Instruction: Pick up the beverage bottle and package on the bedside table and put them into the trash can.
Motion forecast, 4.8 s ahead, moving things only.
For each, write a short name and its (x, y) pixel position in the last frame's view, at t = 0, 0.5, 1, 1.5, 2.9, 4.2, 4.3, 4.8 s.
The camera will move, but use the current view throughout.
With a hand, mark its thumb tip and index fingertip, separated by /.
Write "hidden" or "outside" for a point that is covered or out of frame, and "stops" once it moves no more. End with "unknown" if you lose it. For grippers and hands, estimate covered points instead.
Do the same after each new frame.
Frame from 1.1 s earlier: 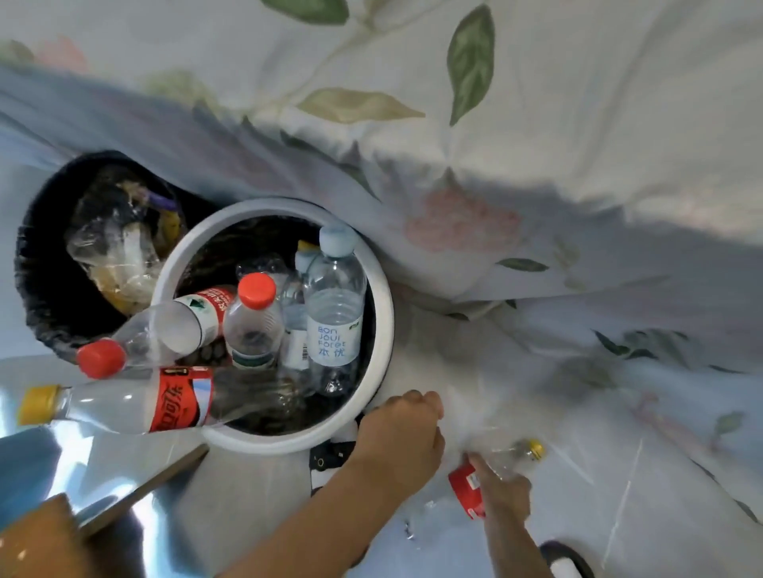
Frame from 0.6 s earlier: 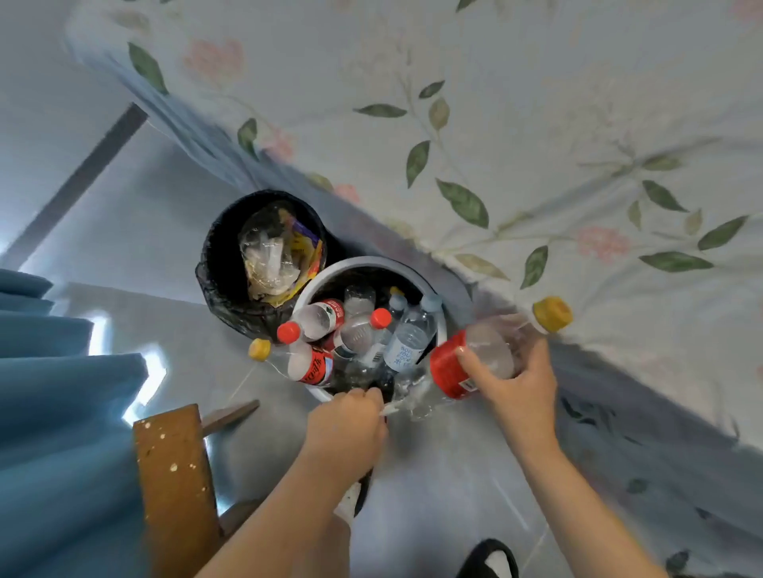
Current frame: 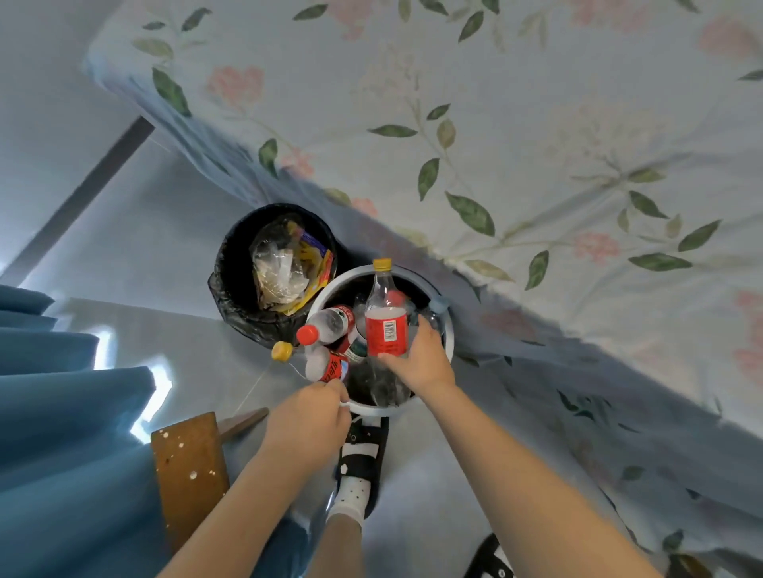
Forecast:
yellow and blue pouches: hidden outside outside outside outside outside outside (422, 351)
white plastic tray with clear bag: hidden hidden hidden outside outside outside outside (702, 361)
left hand: (349, 393)/(350, 390) (720, 502)/(694, 491) outside outside outside outside outside (392, 286)/(399, 341)
right hand: (378, 352)/(418, 318) outside outside outside outside outside outside (636, 367)/(674, 344)

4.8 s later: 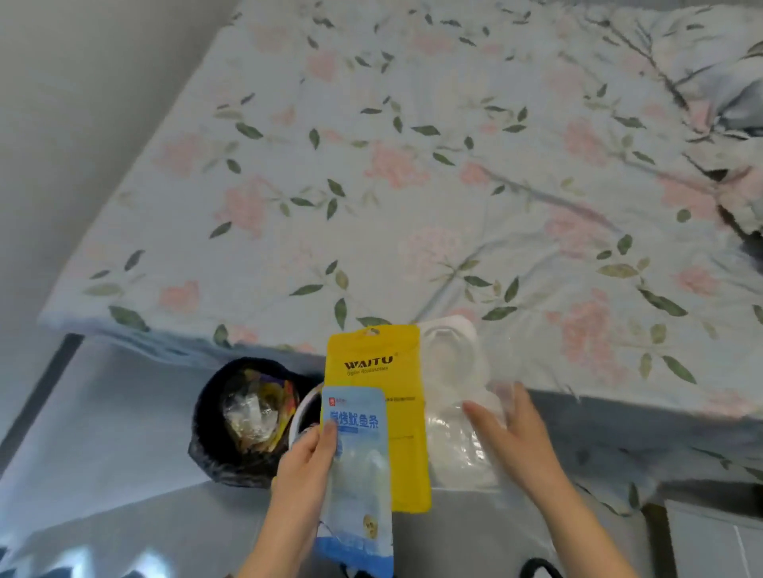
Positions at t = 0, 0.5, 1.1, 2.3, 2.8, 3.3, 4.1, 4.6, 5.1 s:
yellow and blue pouches: (370, 441) (315, 442) (277, 462) (267, 419) (262, 423) (245, 416) stops
white plastic tray with clear bag: (460, 403) (322, 460) (250, 393) (272, 400) (249, 424) (207, 423) (163, 450) (188, 452) (208, 416)
left hand: (337, 419)/(353, 443) (261, 419)/(271, 462) (188, 400)/(249, 411) (248, 414)/(241, 429) (240, 428)/(227, 446) (230, 426)/(238, 415) (197, 425)/(226, 413) (210, 441)/(203, 428) (166, 485)/(172, 479)
right hand: (465, 404)/(478, 385) (332, 398)/(311, 414) (317, 428)/(271, 442) (326, 419)/(289, 388) (302, 436)/(294, 376) (247, 420)/(253, 380) (223, 409)/(189, 406) (218, 445)/(237, 407) (247, 417)/(227, 406)

